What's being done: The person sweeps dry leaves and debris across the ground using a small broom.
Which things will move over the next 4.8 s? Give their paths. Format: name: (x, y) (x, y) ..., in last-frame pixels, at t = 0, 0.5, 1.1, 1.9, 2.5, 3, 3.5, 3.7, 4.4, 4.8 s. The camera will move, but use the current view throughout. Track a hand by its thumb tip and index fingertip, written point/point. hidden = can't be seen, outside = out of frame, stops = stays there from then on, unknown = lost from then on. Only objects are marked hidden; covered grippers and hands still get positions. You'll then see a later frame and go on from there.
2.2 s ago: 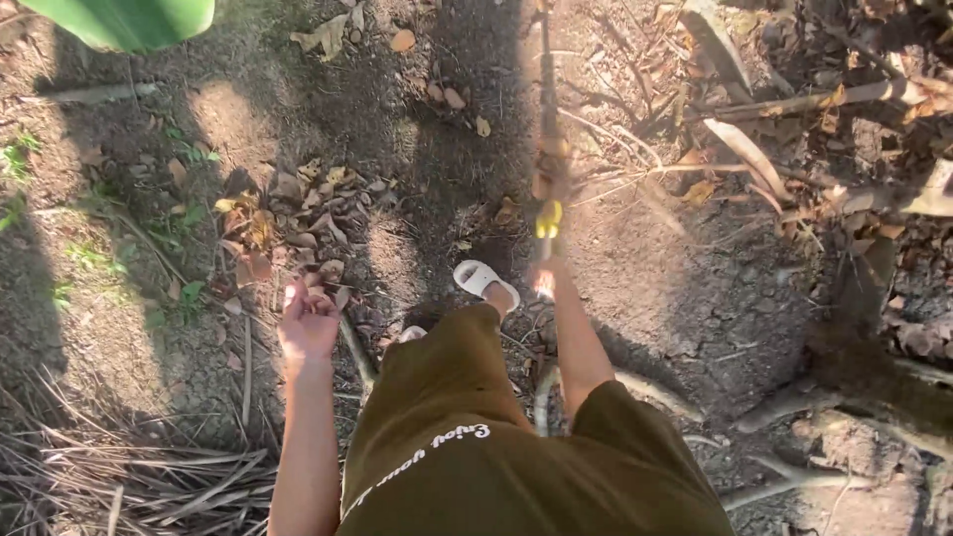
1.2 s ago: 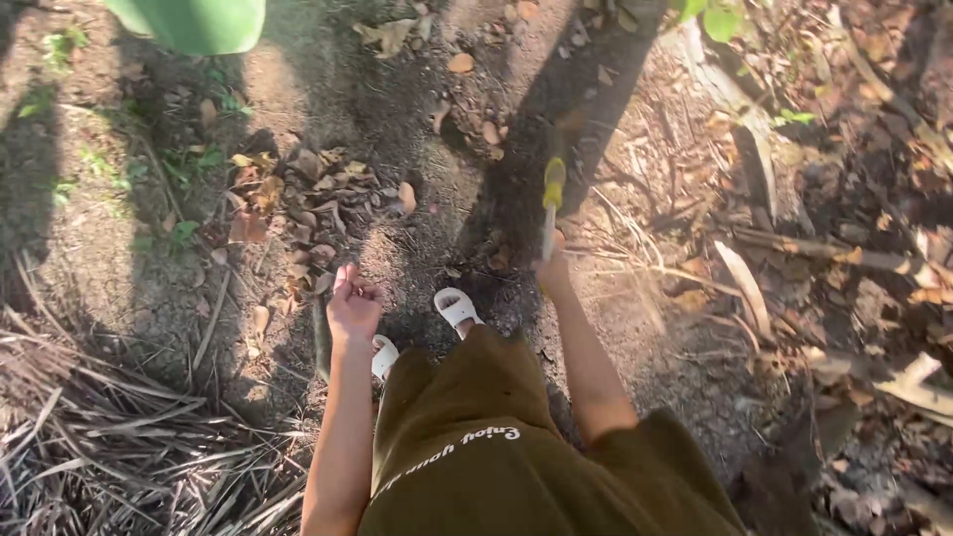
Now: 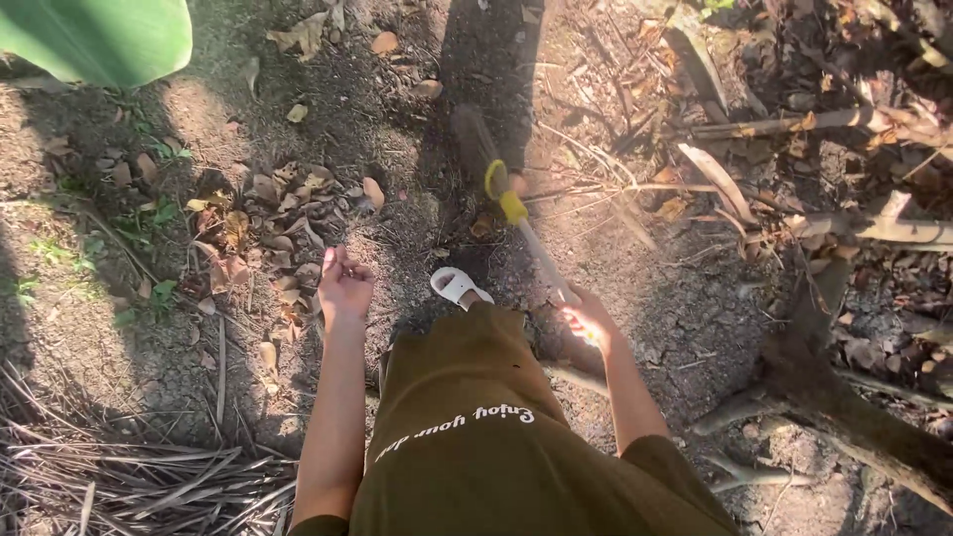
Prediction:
small broom with yellow collar and white handle: (512, 208) (506, 225) (362, 201) outside outside outside outside outside (230, 108) (316, 186)
left hand: (334, 260)/(331, 249) (320, 265)/(316, 252) (187, 308)/(180, 297) (292, 59)/(284, 47) (305, 10)/outside (279, 39)/(272, 29) (279, 82)/(271, 76) (288, 109)/(279, 102) (236, 233)/(226, 227) (166, 380)/(158, 372)
right hand: (555, 301)/(553, 281) (539, 305)/(538, 295) (427, 283)/(432, 262) (452, 66)/(456, 55) (415, 11)/(411, 1) outside outside (346, 24)/(350, 9) (296, 147)/(298, 143) (361, 253)/(368, 244)

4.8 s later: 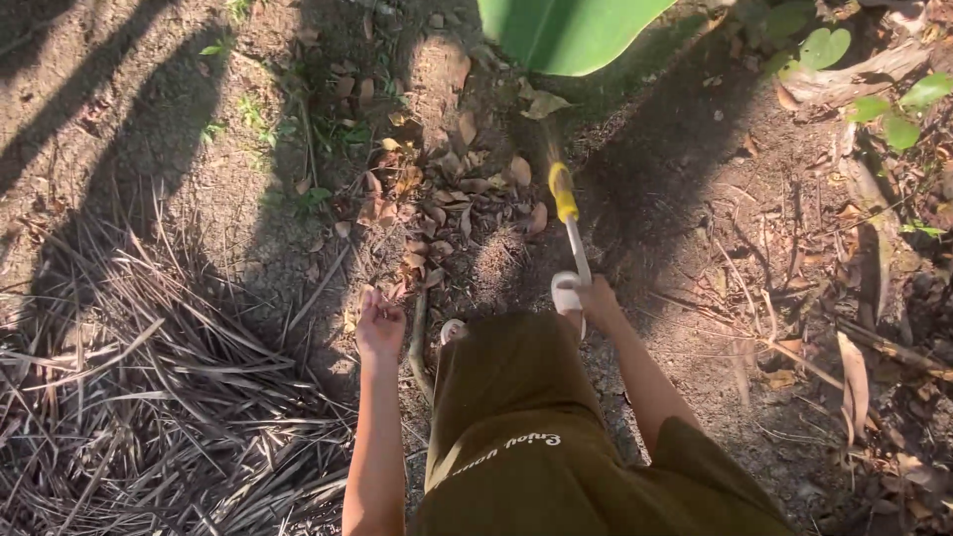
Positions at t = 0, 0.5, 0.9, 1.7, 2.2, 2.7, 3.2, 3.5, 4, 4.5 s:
small broom with yellow collar and white handle: (566, 207) (430, 200) (509, 303) (604, 399) (571, 375) (395, 270) (364, 293) (383, 286) (332, 172) (332, 245)
pile of dry brown leaves: (424, 201) (398, 182) (406, 196) (406, 196) (406, 196) (375, 208) (318, 170) (318, 170) (301, 78) (352, 69)
left hand: (371, 302)/(370, 291) (345, 336)/(344, 332) (352, 384)/(349, 369) (433, 437)/(433, 423) (417, 440)/(413, 427) (318, 431)/(311, 417) (310, 395)/(305, 386) (346, 405)/(333, 402) (373, 398)/(361, 398) (384, 432)/(373, 434)
right hand: (569, 283)/(575, 278) (472, 287)/(476, 269) (473, 338)/(483, 340) (561, 430)/(566, 426) (556, 456)/(561, 440) (413, 291)/(418, 296) (433, 312)/(438, 315) (434, 262)/(431, 263) (421, 210)/(407, 193) (385, 216)/(383, 217)

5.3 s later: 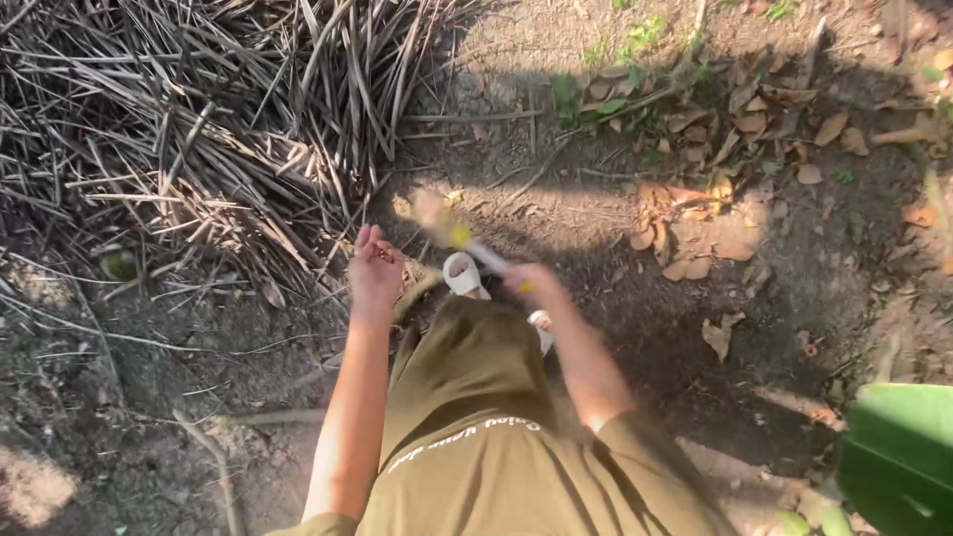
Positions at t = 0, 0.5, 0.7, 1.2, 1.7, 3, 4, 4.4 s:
small broom with yellow collar and white handle: (459, 237) (583, 105) (471, 132) (726, 37) (600, 6) outside (700, 68) (746, 2)
pile of dry brown leaves: (707, 156) (707, 156) (707, 156) (757, 138) (715, 171) (715, 171) (715, 171) (768, 117)
left hand: (365, 239)/(363, 223) (382, 177)/(381, 158) (400, 130)/(399, 112) (421, 58)/(422, 38) outside outside outside outside
right hand: (515, 265)/(510, 267) (559, 201)/(574, 181) (532, 189)/(531, 193) (662, 109)/(674, 102) (632, 42)/(630, 54) outside (642, 26)/(635, 45) outside

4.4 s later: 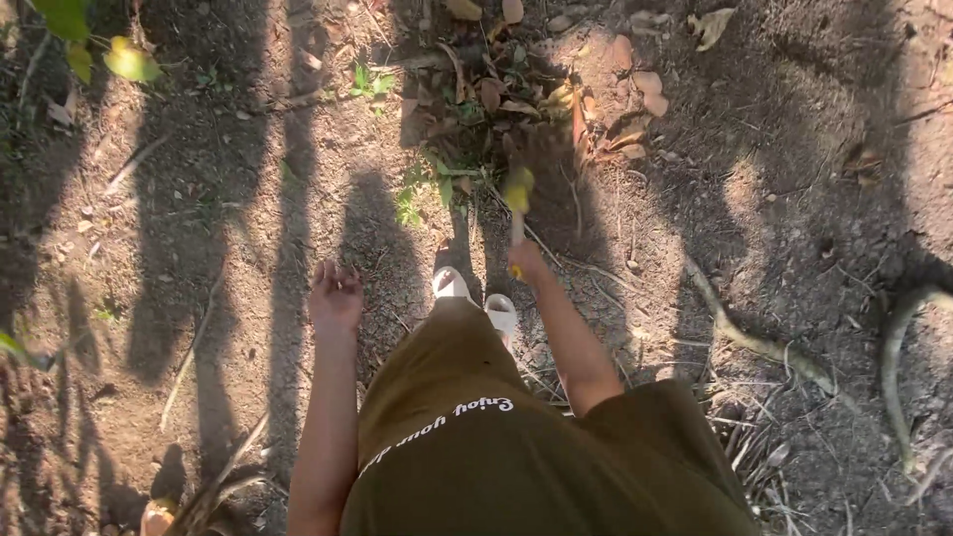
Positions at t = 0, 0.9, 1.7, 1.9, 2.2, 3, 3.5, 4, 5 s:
small broom with yellow collar and white handle: (518, 198) (469, 96) (577, 82) (673, 42) (747, 96) (829, 36) outside outside outside
pile of dry brown leaves: (536, 97) (489, 6) (480, 11) outside outside outside outside outside outside
left hand: (325, 269)/(322, 256) (352, 221)/(350, 206) (525, 132)/(524, 118) (576, 96)/(576, 80) (532, 143)/(520, 132) (549, 12)/outside (603, 5)/outside (570, 60)/(565, 45) (481, 124)/(475, 120)
right hand: (507, 252)/(512, 248) (511, 198)/(521, 177) (622, 166)/(621, 156) (696, 162)/(706, 137) (687, 140)/(694, 139) (788, 100)/(798, 96) (852, 61)/(842, 51) (710, 50)/(704, 51) (536, 40)/(541, 10)

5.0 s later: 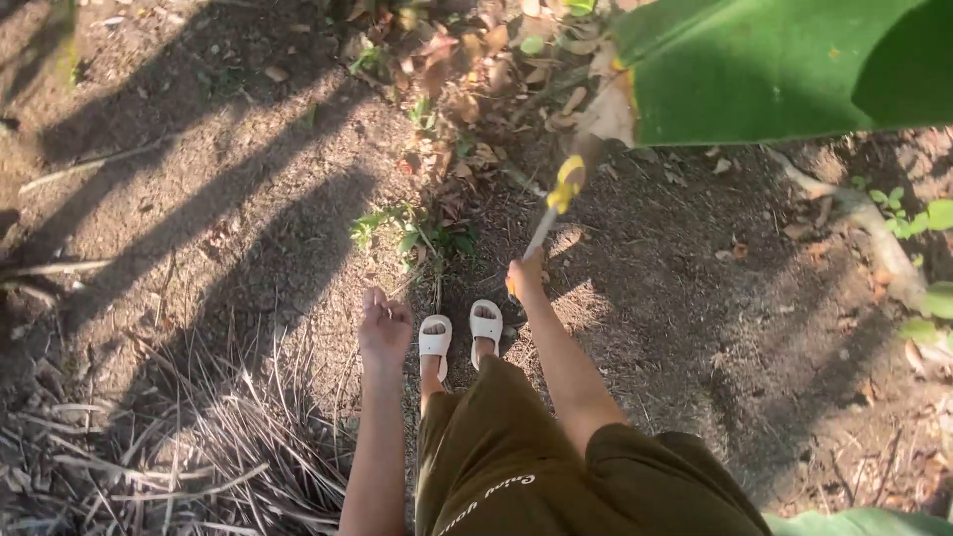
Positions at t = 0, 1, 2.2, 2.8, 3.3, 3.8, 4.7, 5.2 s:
small broom with yellow collar and white handle: (560, 198) (389, 168) (355, 329) (349, 286) (462, 117) (515, 360) (474, 196) (547, 186)
pile of dry brown leaves: (484, 82) (426, 90) (433, 57) stops
left hand: (373, 299)/(371, 292) (322, 368)/(315, 357) (292, 423)/(282, 411) (308, 397)/(298, 383) (302, 351)/(293, 342) (234, 286)/(233, 284) (304, 224)/(305, 222) (385, 164)/(390, 163)
right hand: (511, 257)/(539, 239) (420, 239)/(428, 241) (410, 316)/(409, 315) (415, 308)/(412, 299) (479, 237)/(497, 211) (464, 378)/(465, 385) (439, 236)/(455, 236) (489, 218)/(516, 214)

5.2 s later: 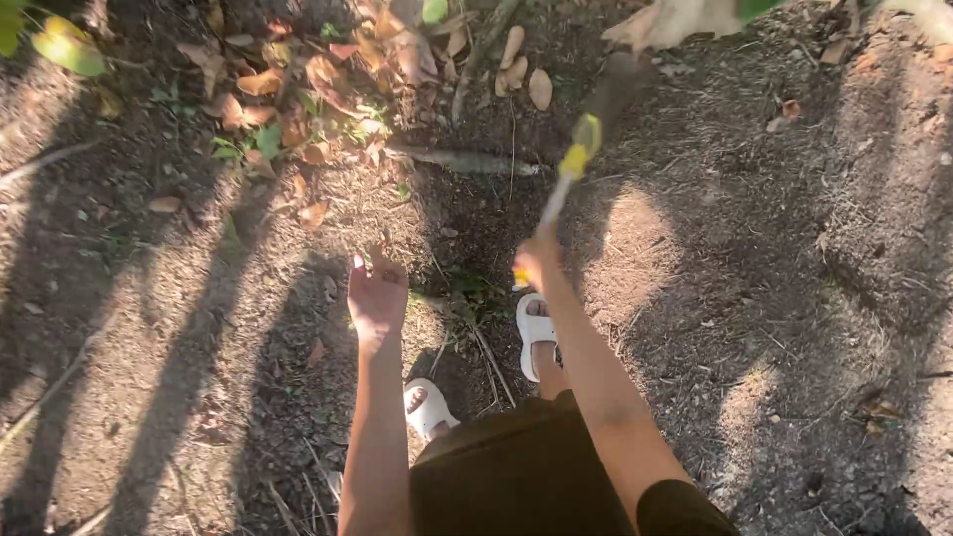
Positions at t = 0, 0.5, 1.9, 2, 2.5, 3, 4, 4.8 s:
small broom with yellow collar and white handle: (573, 162) (629, 77) (540, 28) (528, 23) (471, 117) (446, 385) (147, 497) (28, 338)
left hand: (353, 258)/(359, 253) (384, 200)/(387, 197) (378, 219)/(380, 215) (374, 237)/(376, 232) (341, 335)/(342, 331) outside outside outside
right hand: (520, 245)/(549, 218) (605, 174)/(628, 146) (551, 130)/(557, 114) (561, 144)/(567, 117) (496, 221)/(493, 205) (518, 492)/(523, 464) (245, 529)/(262, 532) (80, 457)/(112, 436)

